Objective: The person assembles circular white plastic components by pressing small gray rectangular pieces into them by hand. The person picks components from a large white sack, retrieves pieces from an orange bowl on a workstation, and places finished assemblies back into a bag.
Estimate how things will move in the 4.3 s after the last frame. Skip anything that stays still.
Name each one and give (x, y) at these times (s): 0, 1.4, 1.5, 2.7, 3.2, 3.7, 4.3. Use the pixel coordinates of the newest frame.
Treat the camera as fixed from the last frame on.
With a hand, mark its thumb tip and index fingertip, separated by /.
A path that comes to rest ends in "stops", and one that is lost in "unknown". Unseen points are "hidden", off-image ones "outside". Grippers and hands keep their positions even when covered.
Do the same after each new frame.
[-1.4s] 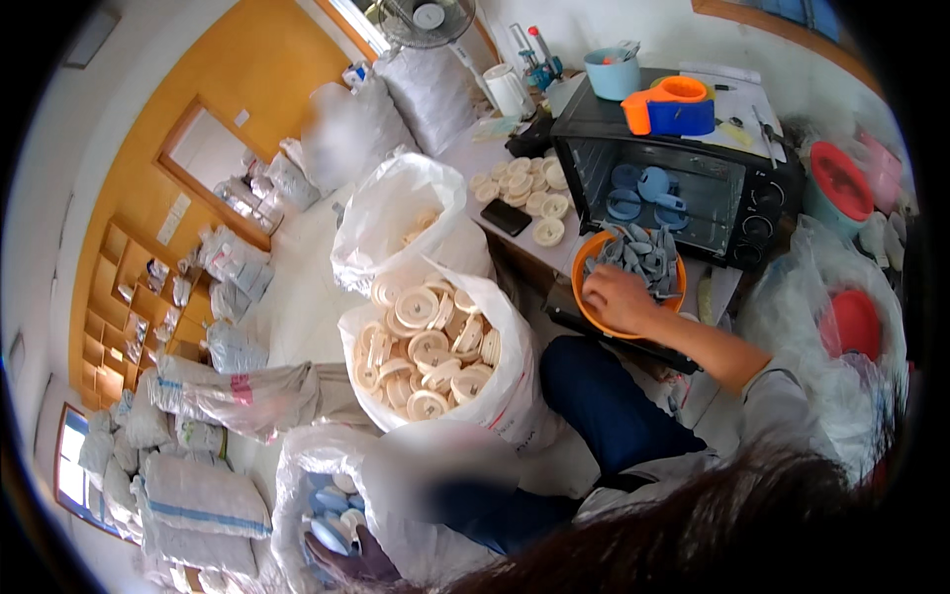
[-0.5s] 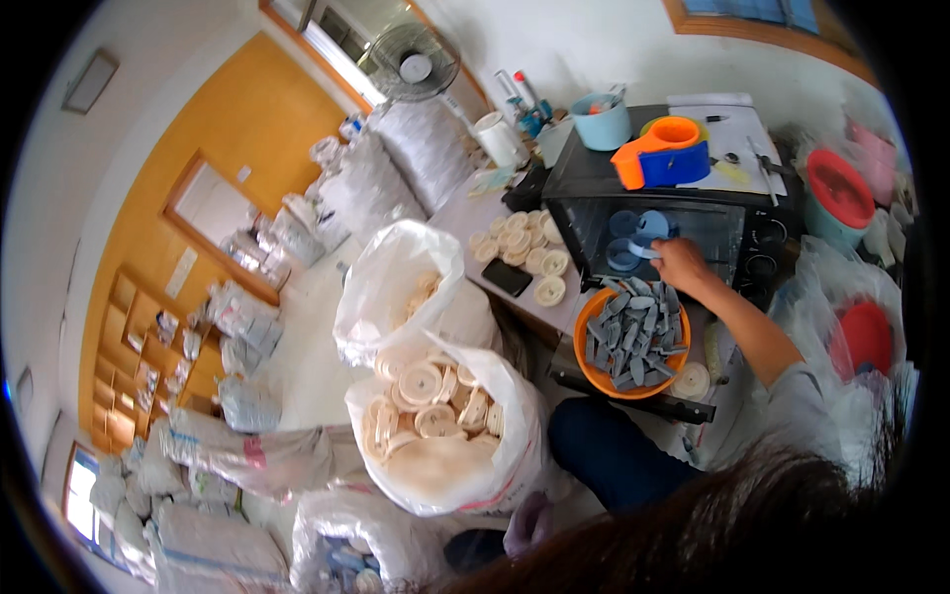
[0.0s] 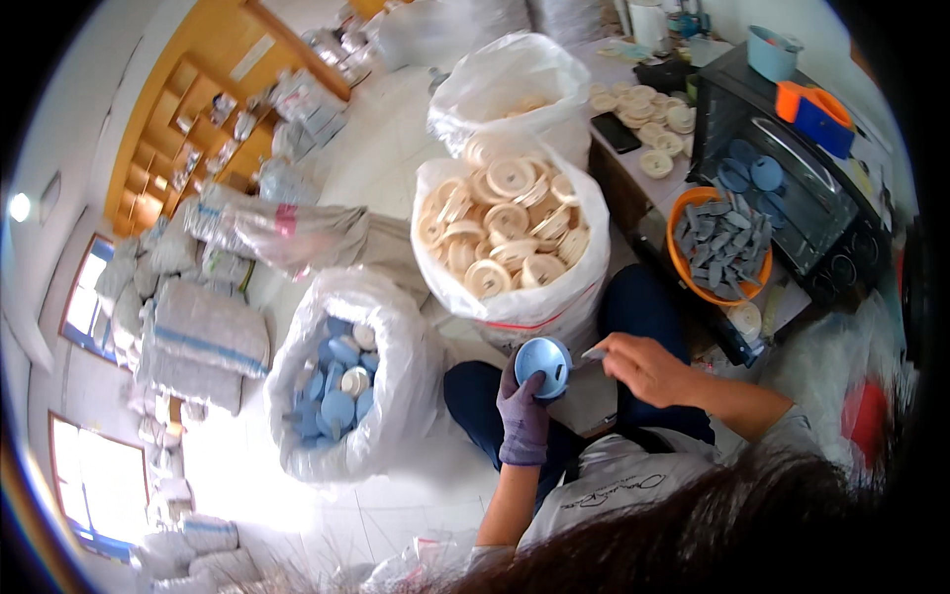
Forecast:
blue plastic lid with handle: (542, 367) (522, 388) (518, 388) (555, 390) (561, 405) stops
small gray rectangular piece: (592, 353) (541, 392) (537, 392) hidden hidden hidden hidden
round white plastic component: hidden hidden hidden (569, 367) (559, 381) (561, 388) (566, 395)
left hand: (543, 375)/(527, 348) (524, 379)/(525, 369) (520, 380)/(522, 370) (568, 389)/(565, 364) (525, 384)/(559, 362) (527, 380)/(563, 367) (547, 389)/(568, 374)
right hand: (604, 368)/(597, 357) (567, 353)/(565, 348) (559, 326)/(559, 320) (578, 390)/(560, 355) (577, 397)/(551, 380) (571, 423)/(549, 393) (574, 431)/(553, 394)

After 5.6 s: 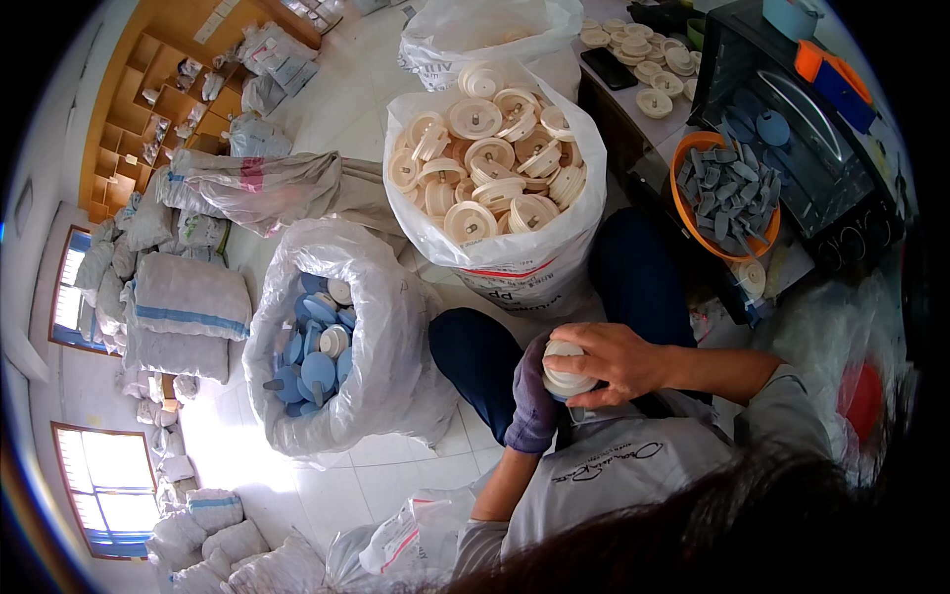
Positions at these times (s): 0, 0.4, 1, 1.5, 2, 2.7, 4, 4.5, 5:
blue plastic lid with handle: (566, 380) (548, 336) (532, 328) hidden hidden hidden hidden hidden hidden
round white plastic component: (568, 367) (565, 343) (550, 334) hidden hidden hidden hidden hidden hidden
blue plastic lid with handle: (772, 128) (772, 128) (772, 128) (772, 128) (765, 134) (611, 283) (566, 335) (572, 339) (553, 329)
small gray rectangular piece: hidden hidden hidden hidden hidden (669, 271) hidden hidden (563, 329)
left hand: (571, 364)/(554, 333) (586, 360)/(547, 323) (570, 347)/(524, 310) (547, 299)/(501, 250) (570, 269)/(537, 236) (590, 284)/(640, 298) (563, 348)/(576, 335) (564, 346)/(581, 333) (538, 339)/(552, 319)
right hand: (573, 403)/(552, 362) (572, 324)/(570, 300) (531, 287)/(538, 299) (678, 172)/(693, 172) (766, 103)/(778, 108) (660, 313)/(660, 294) (567, 342)/(552, 340) (571, 362)/(554, 359) (585, 344)/(568, 336)

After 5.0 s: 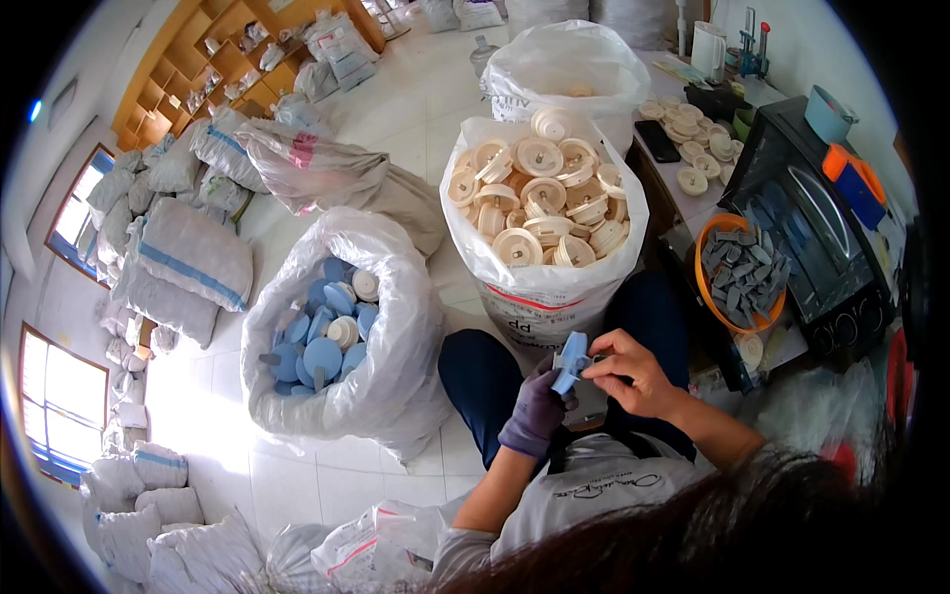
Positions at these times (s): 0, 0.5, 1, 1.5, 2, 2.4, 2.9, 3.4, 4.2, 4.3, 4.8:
blue plastic lid with handle: (570, 362) (587, 369) (568, 366) (538, 364) (546, 366) (575, 371) (578, 386) (573, 393) (570, 395) stops
small gray rectangular piece: (585, 361) (588, 372) (571, 369) (545, 368) (554, 371) (582, 379) (582, 389) (577, 397) hidden hidden hidden
round white plastic component: hidden hidden hidden hidden (561, 192) (572, 342) (572, 353) (574, 361) (576, 368) (571, 370) (565, 375)
left hand: (551, 371)/(567, 356) (573, 396)/(568, 333) (567, 366)/(556, 336) (531, 356)/(533, 344) (541, 366)/(546, 348) (564, 359)/(565, 343) (573, 373)/(569, 361) (569, 402)/(576, 380) (537, 382)/(568, 357) (528, 372)/(564, 357) (528, 372)/(569, 362)
right hand: (601, 378)/(589, 367) (597, 383)/(592, 390) (583, 388)/(577, 389) (580, 367)/(578, 359) (577, 185)/(571, 174) (592, 328)/(583, 318) (581, 371)/(573, 330) (583, 377)/(579, 339) (585, 388)/(570, 350) (584, 391)/(568, 356) (579, 405)/(564, 377)

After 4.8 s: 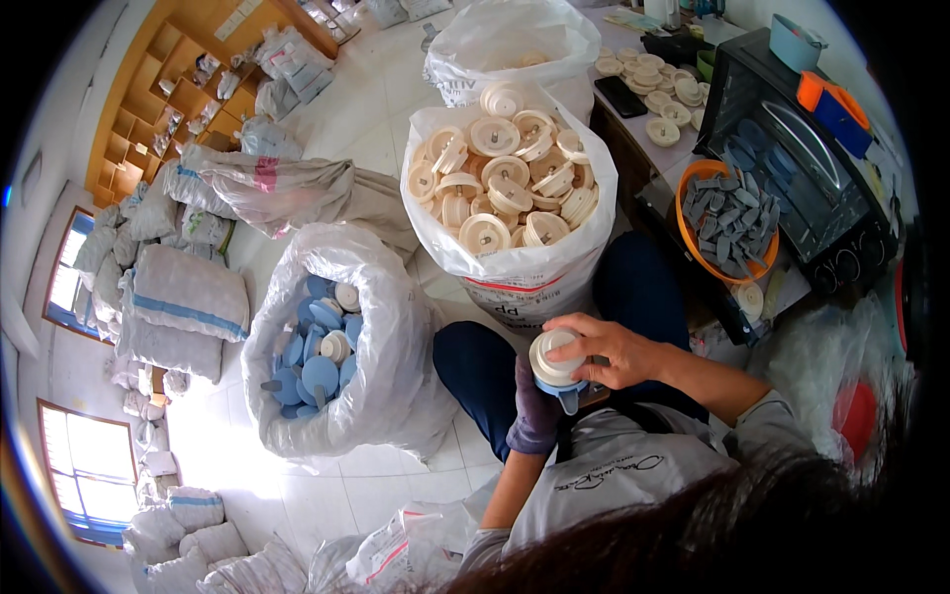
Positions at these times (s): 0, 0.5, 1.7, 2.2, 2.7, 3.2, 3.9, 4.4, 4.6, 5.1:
blue plastic lid with handle: (561, 380) (566, 385) (561, 385) (566, 391) (569, 396) (564, 388) (570, 395) (573, 400) (582, 416) (584, 418)
round white plastic component: (557, 356) (566, 366) (561, 364) (568, 371) (571, 379) (566, 370) (562, 359) (584, 402) (593, 417) (595, 421)
left hand: (520, 358)/(561, 340) (530, 359)/(562, 346) (516, 360)/(550, 339) (540, 361)/(561, 345) (577, 380)/(562, 351) (553, 369)/(553, 357) (547, 362)/(556, 350) (606, 416)/(581, 393) (612, 432)/(589, 406) (613, 432)/(587, 409)
right hand: (574, 385)/(552, 360) (576, 401)/(558, 370) (572, 403)/(556, 373) (575, 408)/(562, 377) (577, 414)/(564, 384) (572, 405)/(557, 368) (562, 393)/(553, 352) (569, 375)/(582, 376) (577, 391)/(590, 393) (576, 385)/(592, 399)

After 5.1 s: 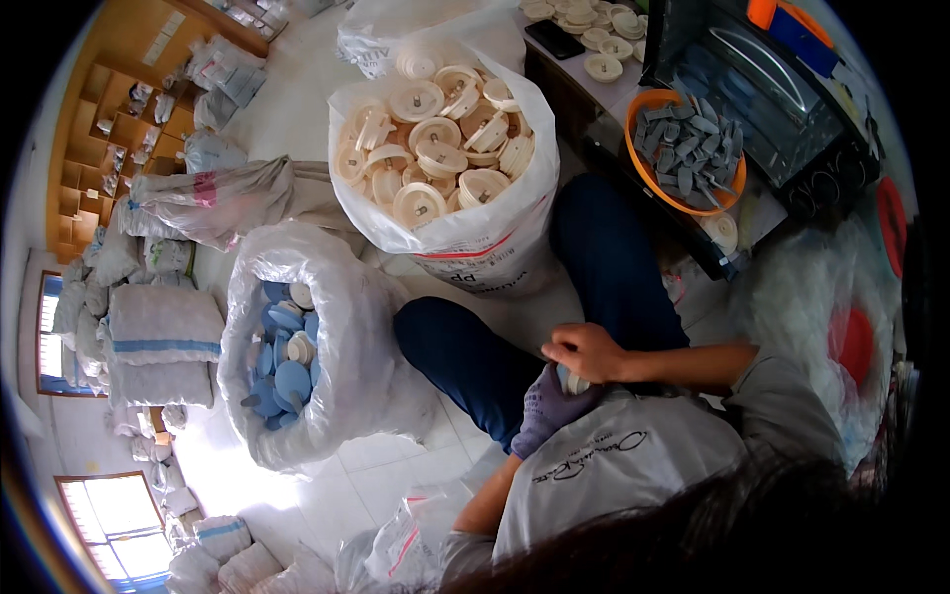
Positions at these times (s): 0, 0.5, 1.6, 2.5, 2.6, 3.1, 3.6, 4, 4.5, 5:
blue plastic lid with handle: (563, 377) (557, 378) (531, 364) (538, 367) (544, 367) (562, 372) (528, 337) (522, 322) stops
round white plastic component: (574, 379) (569, 378) (548, 368) (559, 386) (565, 384) (576, 390) (546, 345) (537, 328) (508, 328) (538, 309)
left hand: (596, 387)/(565, 366) (594, 390)/(560, 373) (575, 376)/(537, 347) (538, 383)/(534, 354) (544, 380)/(538, 354) (560, 382)/(554, 360) (568, 361)/(523, 328) (560, 338)/(521, 317) (521, 339)/(493, 310) (530, 352)/(512, 301)
right hand: (547, 345)/(567, 356) (547, 334)/(562, 356) (521, 329)/(544, 335) (553, 365)/(551, 348) (557, 369)/(554, 351) (565, 373)/(572, 363) (528, 289)/(540, 314) (515, 276)/(528, 303) (533, 319)/(533, 308) (539, 330)/(533, 286)

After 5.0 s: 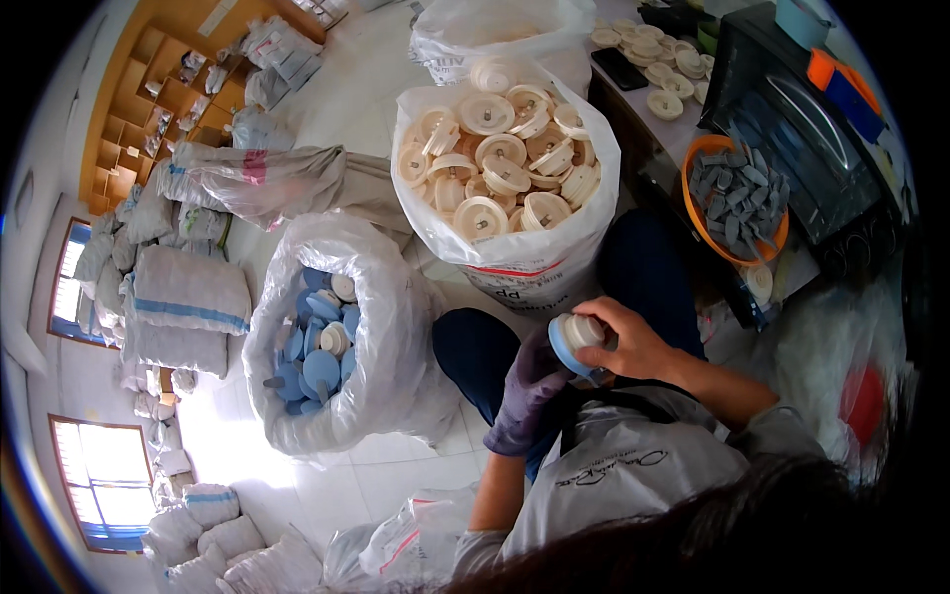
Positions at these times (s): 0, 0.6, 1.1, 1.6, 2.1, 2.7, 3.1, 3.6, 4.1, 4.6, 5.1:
blue plastic lid with handle: (563, 346) (554, 345) (576, 376) (589, 409) (593, 406) (579, 378) (550, 347) (375, 328) hidden hidden hidden
round white plastic component: (580, 337) (573, 344) (594, 385) (605, 418) (607, 417) (586, 392) (550, 359) (381, 338) hidden hidden hidden
left hand: (569, 377)/(555, 325) (571, 369)/(569, 329) (582, 408)/(592, 366) (591, 432)/(605, 402) (596, 430)/(607, 402) (570, 415)/(584, 374) (545, 383)/(550, 346) (383, 366)/(369, 332) (358, 359)/(314, 349) (343, 348)/(305, 342) (363, 395)/(324, 386)
right hand: (579, 357)/(579, 314) (584, 364)/(594, 320) (595, 354)/(592, 345) (601, 398)/(606, 391) (601, 396)/(611, 390) (600, 358)/(596, 366) (604, 336)/(600, 343) (641, 274)/(639, 280) (640, 270)/(641, 277) (656, 265)/(654, 267) (652, 267)/(651, 271)

